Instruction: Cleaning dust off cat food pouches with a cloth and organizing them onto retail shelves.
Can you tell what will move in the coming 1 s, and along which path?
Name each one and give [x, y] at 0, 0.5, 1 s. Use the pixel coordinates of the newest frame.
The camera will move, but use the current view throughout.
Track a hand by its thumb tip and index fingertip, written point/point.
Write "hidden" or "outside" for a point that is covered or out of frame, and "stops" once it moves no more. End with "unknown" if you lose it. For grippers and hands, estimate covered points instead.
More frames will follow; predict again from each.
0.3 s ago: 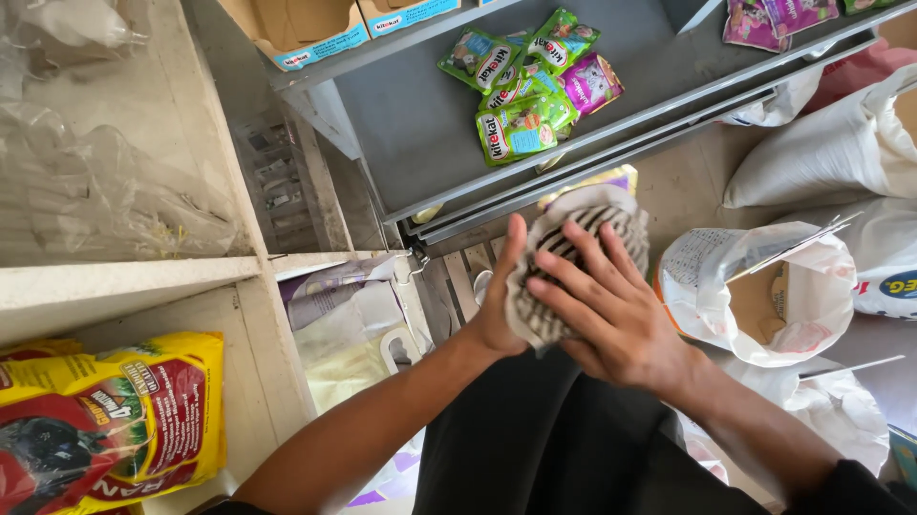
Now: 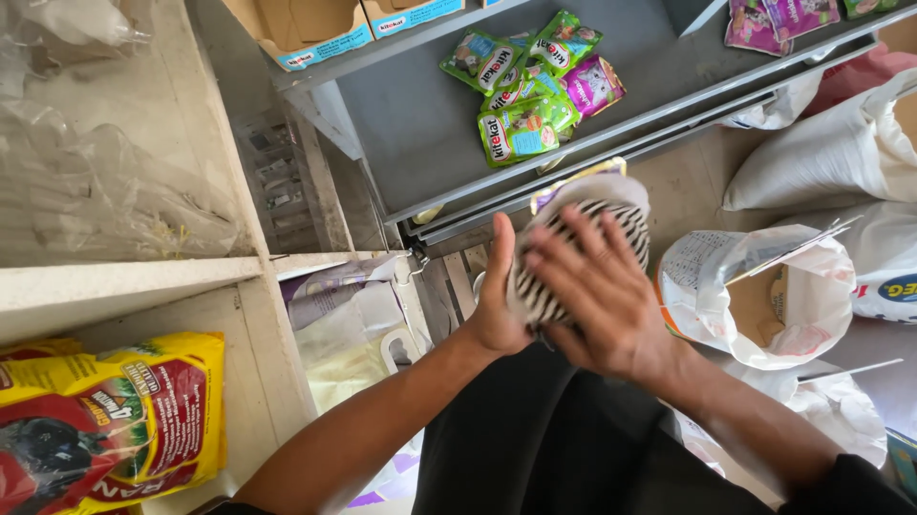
purple Whiskas cat food pouch: [577, 180] [554, 230] [605, 208]
grey striped cloth: [576, 252] [575, 232] [645, 262]
left hand: [495, 221]/[592, 215] [502, 226]/[586, 201] [563, 211]/[527, 154]
right hand: [534, 314]/[532, 253] [548, 261]/[560, 196] [618, 236]/[626, 236]

